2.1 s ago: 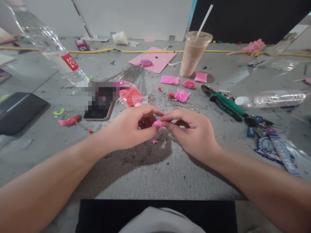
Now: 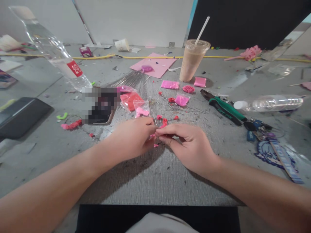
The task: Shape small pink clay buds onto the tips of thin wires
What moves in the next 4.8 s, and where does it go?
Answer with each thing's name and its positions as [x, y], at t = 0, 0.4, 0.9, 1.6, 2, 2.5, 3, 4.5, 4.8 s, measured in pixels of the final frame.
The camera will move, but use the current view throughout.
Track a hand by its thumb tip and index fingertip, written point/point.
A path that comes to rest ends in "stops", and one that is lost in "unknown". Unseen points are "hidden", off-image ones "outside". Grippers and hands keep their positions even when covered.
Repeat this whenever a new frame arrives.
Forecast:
pink clay lump: [153, 137] [146, 132] [147, 132] [148, 133] [146, 134] [144, 135] [143, 136] hidden [146, 137]
left hand: [154, 138]/[151, 139] [149, 136]/[148, 133] [160, 123]/[156, 130] [163, 141]/[157, 145] [161, 136]/[152, 143] [162, 134]/[156, 141] [158, 140]/[155, 145] unknown
right hand: [160, 137]/[156, 136] [157, 140]/[159, 142] [167, 134]/[161, 136] [165, 144]/[159, 138] [165, 141]/[156, 138] [165, 139]/[164, 138] [161, 146]/[164, 144] [173, 121]/[176, 135] [175, 128]/[175, 141]

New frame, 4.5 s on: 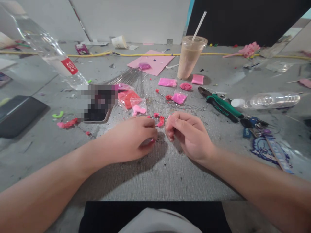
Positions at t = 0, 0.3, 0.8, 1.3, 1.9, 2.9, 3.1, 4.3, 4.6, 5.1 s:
thin wire with pink clay bud: hidden hidden [156, 129] [158, 130] [158, 129] [161, 131] [160, 131] [162, 135] [164, 139] [166, 141]
right hand: [167, 118]/[170, 132] [168, 125]/[169, 138] [169, 128]/[161, 137] [176, 131]/[163, 133] [178, 134]/[165, 141] [175, 147]/[169, 148] [175, 151]/[165, 144] [171, 151]/[172, 160] [168, 149]/[175, 162] [169, 146]/[179, 162]

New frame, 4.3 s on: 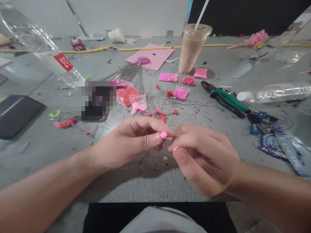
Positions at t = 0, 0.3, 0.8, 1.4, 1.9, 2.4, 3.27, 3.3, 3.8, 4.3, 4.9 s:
thin wire with pink clay bud: [164, 135] [167, 139] [169, 141] [169, 143] [169, 150] [165, 156] [163, 149] [163, 149] [163, 147] stops
left hand: [166, 139]/[172, 140] [170, 142]/[175, 145] [170, 144]/[177, 141] [171, 152]/[183, 146] [171, 153]/[189, 156] [166, 162]/[185, 159] [163, 154]/[183, 154] [163, 154]/[182, 154] [164, 144]/[173, 147] unknown
right hand: [174, 153]/[176, 163] [171, 150]/[180, 165] [173, 147]/[184, 164] [168, 147]/[181, 162] [165, 159]/[179, 168] [159, 163]/[169, 163] [158, 158]/[167, 159] [159, 157]/[167, 159] [185, 118]/[177, 128] [174, 119]/[170, 128] [166, 123]/[163, 125]

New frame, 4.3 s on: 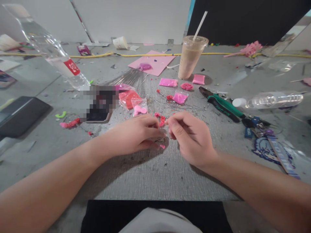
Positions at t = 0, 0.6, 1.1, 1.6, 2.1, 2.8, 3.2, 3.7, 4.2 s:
pink clay lump: hidden [155, 124] [157, 120] [157, 126] [147, 130] hidden hidden hidden hidden
right hand: [172, 122]/[168, 130] [165, 125]/[163, 127] [163, 126]/[160, 124] [164, 126]/[167, 131] [163, 128]/[162, 130] [158, 132]/[161, 133] [160, 133]/[152, 131] [159, 133]/[152, 133] [155, 135]/[164, 130]

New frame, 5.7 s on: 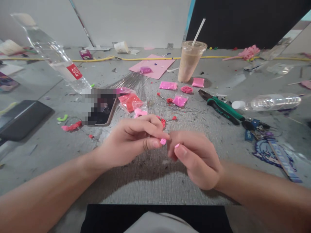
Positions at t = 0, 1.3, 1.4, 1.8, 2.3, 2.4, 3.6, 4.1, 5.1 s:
pink clay lump: hidden hidden hidden hidden hidden hidden hidden [146, 128] [154, 125]
thin wire with pink clay bud: [163, 141] [165, 144] [166, 145] [166, 147] [161, 151] [161, 150] stops
left hand: [162, 145]/[169, 144] [166, 149]/[172, 142] [166, 148]/[174, 143] [167, 150]/[182, 149] [164, 154]/[177, 155] [164, 154]/[178, 153] [159, 143]/[167, 146] [150, 135]/[143, 130] [161, 131]/[156, 127]
right hand: [176, 149]/[178, 164] [164, 151]/[169, 167] [165, 151]/[170, 167] [163, 156]/[180, 168] [157, 165]/[178, 168] [158, 166]/[173, 165] [172, 128]/[172, 135] [170, 128]/[171, 135] [166, 129]/[167, 133]

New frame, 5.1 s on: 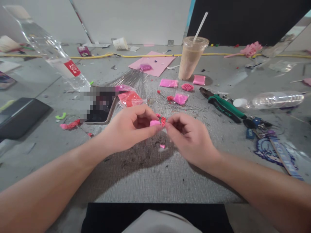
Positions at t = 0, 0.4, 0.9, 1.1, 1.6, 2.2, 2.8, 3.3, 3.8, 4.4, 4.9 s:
pink clay lump: [155, 123] [153, 137] [154, 125] [155, 126] [154, 127] [154, 136] [148, 133] [137, 128] hidden hidden hidden
left hand: [161, 129]/[156, 124] [154, 141]/[156, 141] [162, 130]/[158, 125] [163, 132]/[159, 127] [163, 133]/[156, 129] [158, 141]/[155, 138] [152, 137]/[148, 137] [152, 128]/[145, 127] [160, 126]/[154, 133] [160, 130]/[152, 139] [159, 132]/[151, 140]
right hand: [167, 126]/[168, 131] [166, 123]/[167, 129] [162, 126]/[161, 128] [161, 127]/[158, 128] [167, 122]/[168, 125] [159, 126]/[168, 128] [160, 124]/[161, 124] [161, 123]/[162, 129] [163, 128]/[161, 128] [160, 133]/[158, 133] [161, 134]/[157, 135]

